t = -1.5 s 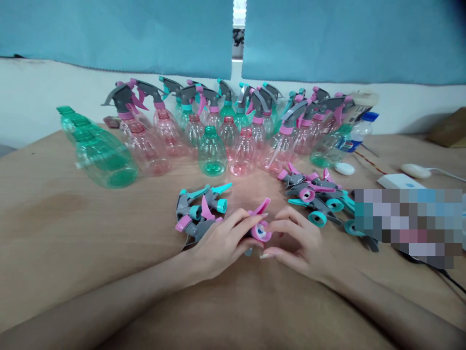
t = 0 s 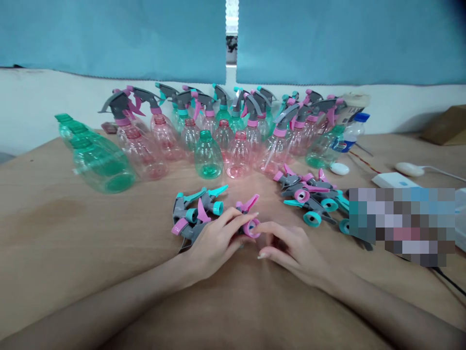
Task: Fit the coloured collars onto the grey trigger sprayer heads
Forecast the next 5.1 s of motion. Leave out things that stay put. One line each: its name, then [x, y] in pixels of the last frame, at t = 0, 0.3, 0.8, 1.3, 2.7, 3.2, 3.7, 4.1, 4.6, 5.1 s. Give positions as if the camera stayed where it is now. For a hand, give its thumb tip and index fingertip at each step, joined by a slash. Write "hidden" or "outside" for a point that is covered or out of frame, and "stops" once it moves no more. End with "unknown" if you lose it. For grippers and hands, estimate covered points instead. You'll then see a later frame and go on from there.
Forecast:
grey sprayer head with pink collar: [244, 221] [244, 224] [210, 211] [196, 212] [203, 206] stops
grey sprayer head with pink collar: [299, 191] [299, 191] [299, 191] [299, 191] [305, 191] [285, 212] [275, 215] [268, 238] [256, 240] [257, 240]
grey sprayer head with pink collar: [288, 179] [288, 179] [288, 179] [288, 179] [283, 175] [266, 189] [261, 193] stops
grey sprayer head with teal collar: [311, 208] [311, 208] [311, 208] [311, 208] [310, 210] [290, 230] [298, 235] [311, 244] [291, 221] [297, 221]
grey sprayer head with pink collar: [317, 183] [317, 183] [317, 183] [317, 183] [317, 183] [317, 183] [302, 188] [296, 192] stops
left hand: [250, 234]/[259, 217] [251, 238]/[257, 225] [219, 220]/[226, 202] [207, 230]/[211, 209] [341, 215]/[323, 189] [311, 230]/[304, 207] [268, 230]/[289, 221] [258, 249]/[284, 249] [256, 257]/[264, 251] [263, 256]/[262, 242]
right hand: [257, 251]/[253, 239] [265, 237]/[260, 230] [267, 233]/[263, 237] [265, 228]/[263, 239] [249, 245]/[251, 244] [328, 225]/[317, 217] [299, 201]/[289, 191] [298, 229]/[289, 217] [284, 222]/[279, 211] [278, 221]/[271, 221]

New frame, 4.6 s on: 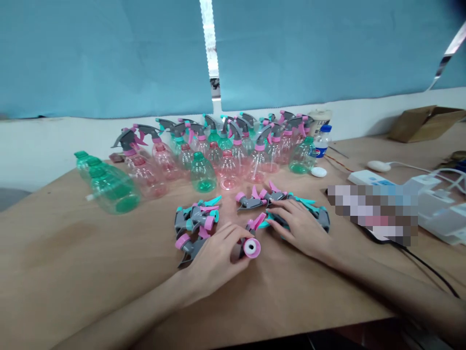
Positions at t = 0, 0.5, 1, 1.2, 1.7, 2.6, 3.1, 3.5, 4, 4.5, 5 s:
grey sprayer head with pink collar: [247, 240] [245, 239] [240, 230] [242, 230] [237, 230] stops
grey sprayer head with pink collar: [250, 201] [250, 201] [250, 201] [250, 201] [250, 204] [261, 201] stops
grey sprayer head with teal collar: [279, 223] [278, 219] [275, 214] [275, 214] [273, 217] [284, 212] stops
white gasket disc: [251, 247] [250, 243] [245, 235] stops
left hand: [247, 254]/[253, 248] [254, 253]/[252, 241] [247, 245]/[249, 230] [248, 247]/[252, 230] [247, 244]/[246, 234] [247, 247]/[251, 234] [247, 246]/[251, 230] [249, 250]/[253, 229] [251, 247]/[253, 232] [247, 250]/[250, 237] [248, 250]/[249, 233]
right hand: [271, 222]/[266, 214] [260, 220]/[255, 221] [246, 247]/[245, 235] [246, 247]/[245, 236] [256, 222]/[249, 211] [248, 244]/[247, 240] [248, 246]/[246, 235] [246, 249]/[244, 238] [246, 246]/[246, 238] [250, 244]/[248, 237] [248, 251]/[246, 238]

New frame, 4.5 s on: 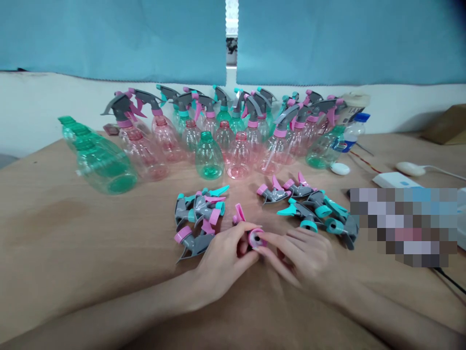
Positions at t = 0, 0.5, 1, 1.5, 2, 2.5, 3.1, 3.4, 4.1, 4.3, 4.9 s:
grey sprayer head with pink collar: [252, 234] [251, 234] [253, 235] [256, 237] [260, 242] [262, 242] [263, 243] [265, 246] [258, 238] stops
white gasket disc: [256, 238] [255, 238] [258, 239] [261, 241] hidden hidden hidden [270, 255] [272, 242] [280, 228] [273, 228]
left hand: [256, 250]/[261, 236] [258, 250]/[260, 232] [258, 249]/[262, 232] [264, 253]/[269, 238] [268, 260]/[269, 248] [272, 262]/[271, 250] [272, 262]/[269, 256] [273, 261]/[270, 254] [270, 252]/[269, 251] [266, 251]/[270, 247] [268, 256]/[273, 243]
right hand: [264, 249]/[262, 239] [260, 255]/[258, 239] [263, 249]/[258, 240] [262, 250]/[262, 245] [263, 254]/[265, 253] [270, 257]/[260, 246] [273, 252]/[263, 254] [275, 252]/[272, 261] [272, 250]/[278, 248] [279, 230]/[290, 237] [277, 232]/[274, 231]

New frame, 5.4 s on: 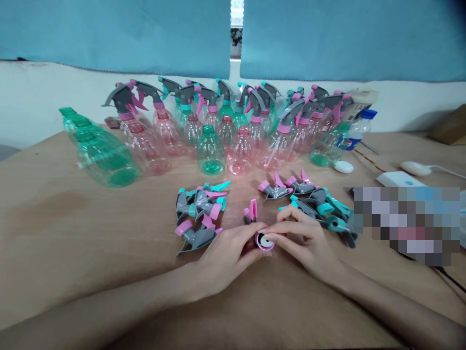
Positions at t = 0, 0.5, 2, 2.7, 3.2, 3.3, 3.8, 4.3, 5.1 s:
right hand: [271, 237]/[263, 238] [277, 239]/[269, 226] [277, 246]/[268, 243] [275, 242]/[272, 234] [272, 242]/[266, 234] [271, 243]/[262, 233] [270, 242]/[270, 243] [269, 244]/[262, 237] [269, 243]/[258, 233]

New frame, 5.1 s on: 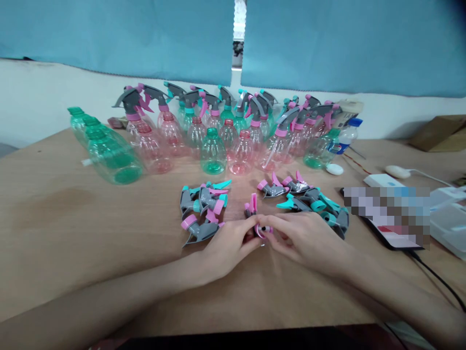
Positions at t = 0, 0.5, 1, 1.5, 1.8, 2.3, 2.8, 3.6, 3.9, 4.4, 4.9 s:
grey sprayer head with pink collar: [259, 227] [259, 227] [259, 227] [258, 225] [259, 226] [259, 228] [261, 228] [260, 231] [252, 232] [151, 224] [158, 223]
white gasket disc: [263, 229] [263, 230] [262, 229] [261, 229] [263, 229] [263, 232] [264, 231] [264, 232] [258, 233] [162, 222] hidden
left hand: [262, 240]/[265, 233] [263, 241]/[266, 233] [264, 241]/[265, 234] [263, 238]/[269, 225] [262, 240]/[268, 222] [265, 241]/[270, 229] [261, 241]/[268, 233] [265, 243]/[271, 230] [251, 241]/[263, 218] [166, 229]/[171, 216] [195, 219]/[202, 207]
right hand: [268, 234]/[258, 225] [268, 232]/[260, 227] [270, 229]/[266, 230] [272, 227]/[272, 230] [272, 230]/[276, 234] [268, 240]/[263, 233] [264, 260]/[260, 226] [270, 257]/[269, 234] [275, 255]/[268, 240] [239, 253]/[243, 247] [288, 241]/[285, 228]

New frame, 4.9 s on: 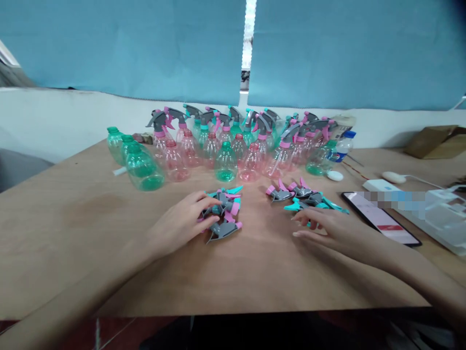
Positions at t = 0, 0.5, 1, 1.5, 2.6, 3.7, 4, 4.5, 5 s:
grey sprayer head with pink collar: [280, 194] [278, 192] [270, 191] [267, 216] [266, 215] [271, 218] [274, 218] [273, 220] [267, 214]
white gasket disc: hidden hidden hidden [272, 217] [271, 215] [276, 218] [279, 219] [279, 220] [282, 205]
left hand: [218, 216]/[222, 207] [270, 196]/[276, 187] [270, 194]/[272, 186] [275, 224]/[281, 215] [279, 222]/[274, 212] [276, 223]/[282, 212] [280, 224]/[283, 217] [278, 227]/[283, 219] [276, 220]/[278, 209]
right hand: [298, 234]/[294, 224] [312, 219]/[307, 216] [286, 217]/[283, 201] [286, 216]/[283, 202] [276, 224]/[273, 214] [276, 224]/[276, 219] [278, 223]/[281, 221] [284, 217]/[279, 222] [289, 206]/[284, 209]

